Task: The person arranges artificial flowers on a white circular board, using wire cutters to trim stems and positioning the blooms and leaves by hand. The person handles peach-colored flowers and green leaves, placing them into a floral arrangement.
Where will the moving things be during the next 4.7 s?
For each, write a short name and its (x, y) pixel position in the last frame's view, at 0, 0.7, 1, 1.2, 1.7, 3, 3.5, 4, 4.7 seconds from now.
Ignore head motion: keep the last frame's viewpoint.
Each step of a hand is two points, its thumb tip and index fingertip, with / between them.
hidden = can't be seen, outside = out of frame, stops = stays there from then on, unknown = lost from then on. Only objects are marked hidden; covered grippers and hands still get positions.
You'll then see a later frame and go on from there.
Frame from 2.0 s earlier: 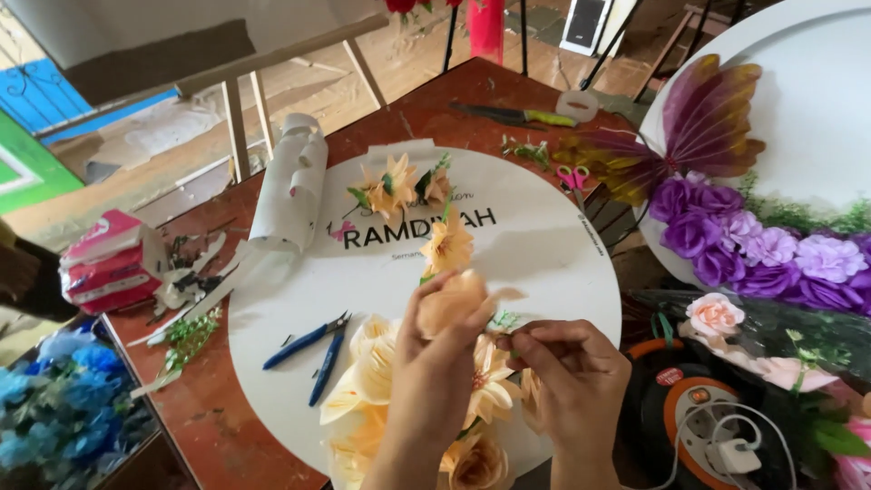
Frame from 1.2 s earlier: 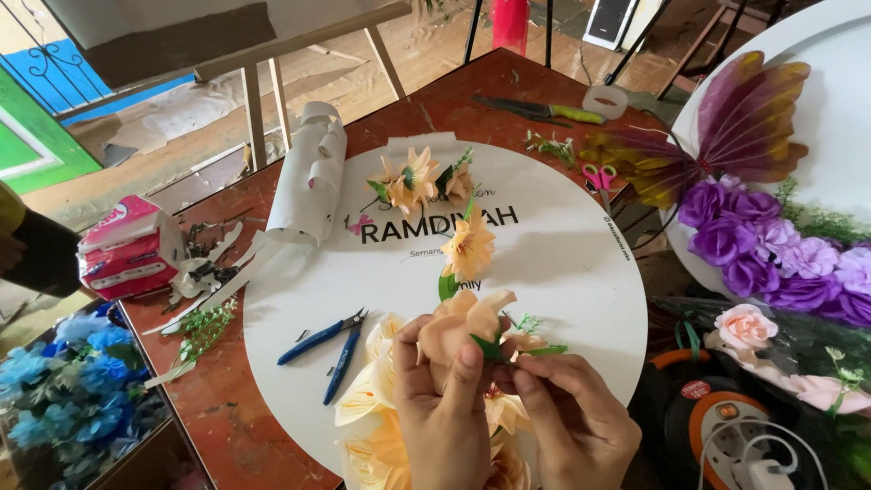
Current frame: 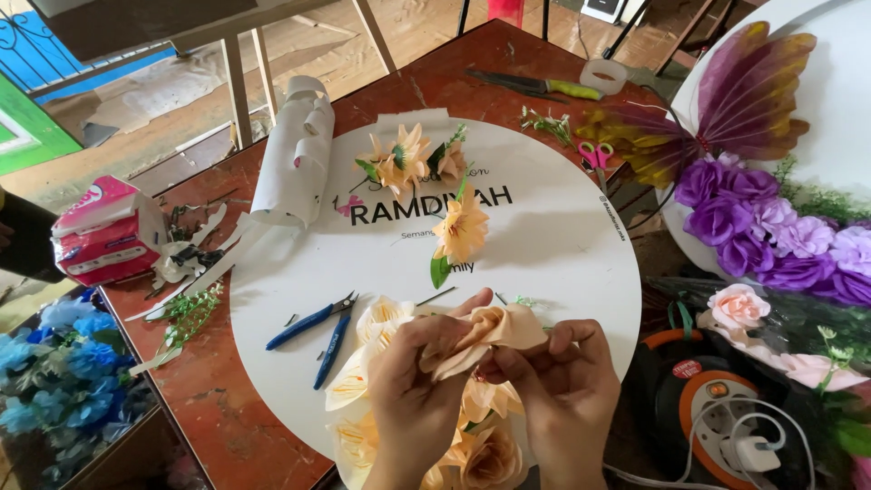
peach artificial rose: (485, 338) (440, 318) (427, 304) (437, 298) (473, 311) (568, 474) (531, 460) (546, 455) (538, 450)
left hand: (473, 345)/(461, 344) (473, 333)/(434, 296) (450, 312)/(415, 291) (459, 315)/(429, 281) (480, 341)/(453, 307) outside outside outside outside
right hand: (504, 351)/(549, 352) (524, 328)/(511, 321) (492, 347)/(495, 328) (500, 336)/(499, 325) (507, 339)/(509, 319) (576, 460)/(558, 445) (528, 446)/(521, 436) (546, 444)/(540, 437) (540, 445)/(536, 427)

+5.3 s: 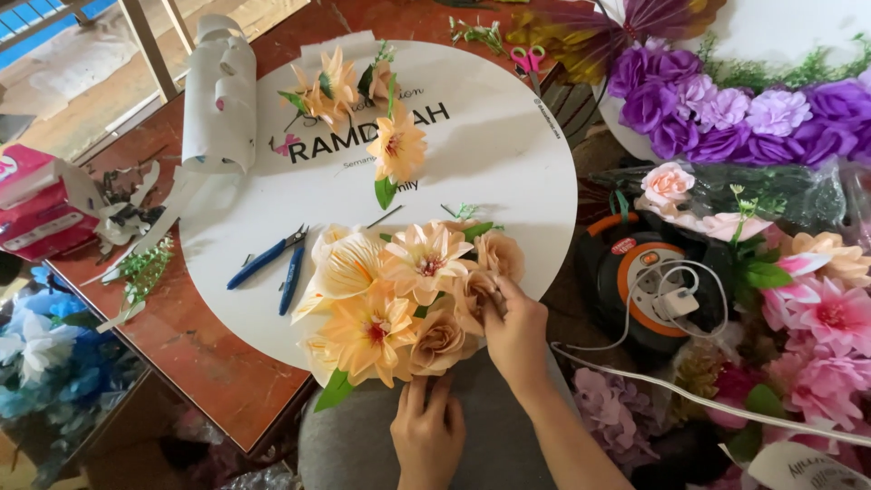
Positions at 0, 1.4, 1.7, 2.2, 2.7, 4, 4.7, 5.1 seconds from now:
peach artificial rose: (476, 298) (514, 325) (534, 322) (475, 299) (470, 290) (518, 331) (501, 326) (498, 325)
right hand: (485, 294)/(481, 296) (526, 323)/(516, 300) (538, 320)/(528, 303) (489, 296)/(484, 278) (485, 290)/(484, 273) (527, 329)/(521, 322) (519, 320)/(527, 343) (510, 328)/(502, 301)

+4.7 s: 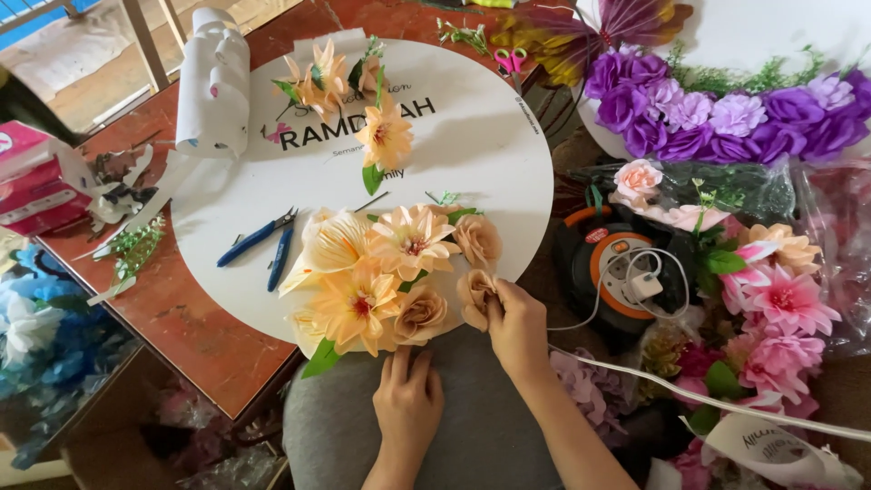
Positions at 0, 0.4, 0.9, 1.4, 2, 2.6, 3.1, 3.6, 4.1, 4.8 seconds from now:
peach artificial rose: (476, 298) (474, 298) (506, 293) (519, 303) (511, 333) (481, 323) (438, 142) (507, 121) (518, 122) (522, 121)
blue-handled wire cutters: (268, 242) (268, 242) (268, 242) (268, 242) (268, 242) (268, 242) (268, 242) (262, 243) (184, 221) (199, 232)
left hand: (419, 367)/(428, 355) (422, 369)/(427, 357) (420, 366)/(430, 358) (455, 359)/(454, 343) (473, 375)/(473, 375) (439, 341)/(436, 359) (351, 203)/(343, 174) (260, 273)/(250, 274) (200, 243)/(197, 232) (259, 264)/(248, 272)
right hand: (493, 293)/(499, 313) (485, 302)/(478, 276) (508, 285)/(497, 279) (513, 302)/(499, 292) (520, 355)/(503, 298) (479, 332)/(460, 317) (412, 185)/(420, 118) (479, 150)/(495, 97) (489, 148)/(507, 100) (492, 143)/(511, 99)

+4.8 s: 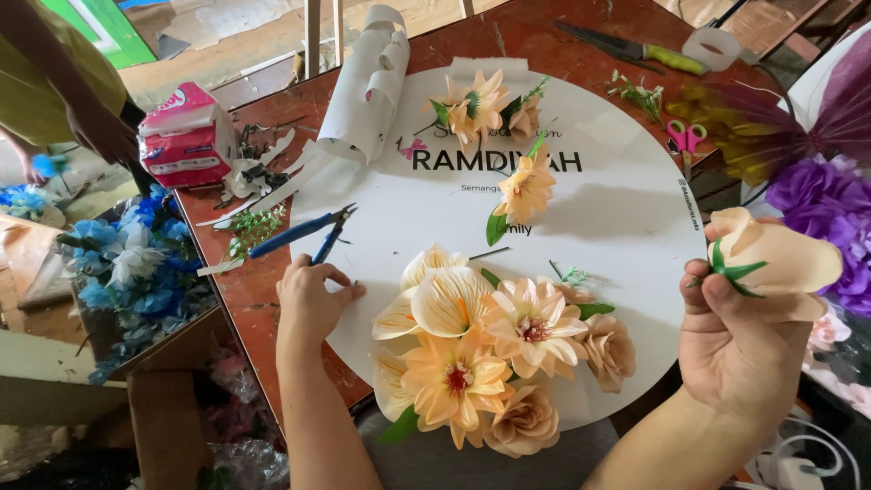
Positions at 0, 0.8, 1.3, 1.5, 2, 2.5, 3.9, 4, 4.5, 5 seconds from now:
peach artificial rose: (766, 265) (772, 259) (784, 262) (784, 264) (798, 265) (809, 272) (791, 267) (774, 266) (752, 261) (761, 268)
blue-handled wire cutters: (316, 233) (316, 195) (264, 200) (294, 185) (259, 196) (200, 162) (227, 203) (232, 208) (292, 197) (298, 202)
left hand: (361, 284)/(348, 289) (345, 233)/(343, 233) (306, 229)/(307, 232) (331, 226)/(336, 227) (289, 229)/(303, 225) (268, 194)/(257, 188) (263, 221)/(261, 224) (290, 222)/(270, 221) (336, 220)/(279, 220) (357, 221)/(284, 198)
right hand: (711, 278)/(754, 229) (718, 273)/(761, 225) (730, 271)/(764, 232) (728, 275)/(764, 232) (742, 274)/(763, 242) (754, 279)/(776, 242) (732, 283)/(755, 257) (720, 281)/(753, 232) (709, 274)/(729, 222) (712, 280)/(736, 240)

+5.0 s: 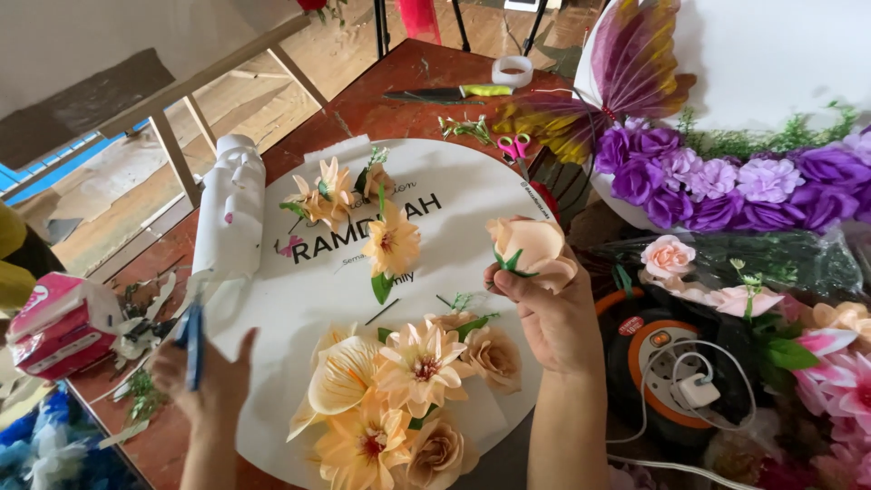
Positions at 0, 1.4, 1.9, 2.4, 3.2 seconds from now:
peach artificial rose: (531, 253) (534, 250) (504, 254) (487, 261) (499, 266)
blue-handled wire cutters: (191, 338) hidden hidden hidden (426, 342)
right hand: (500, 277)/(509, 238) (497, 275)/(526, 218) (474, 280)/(484, 227) (458, 295)/(474, 239) (459, 292)/(483, 236)

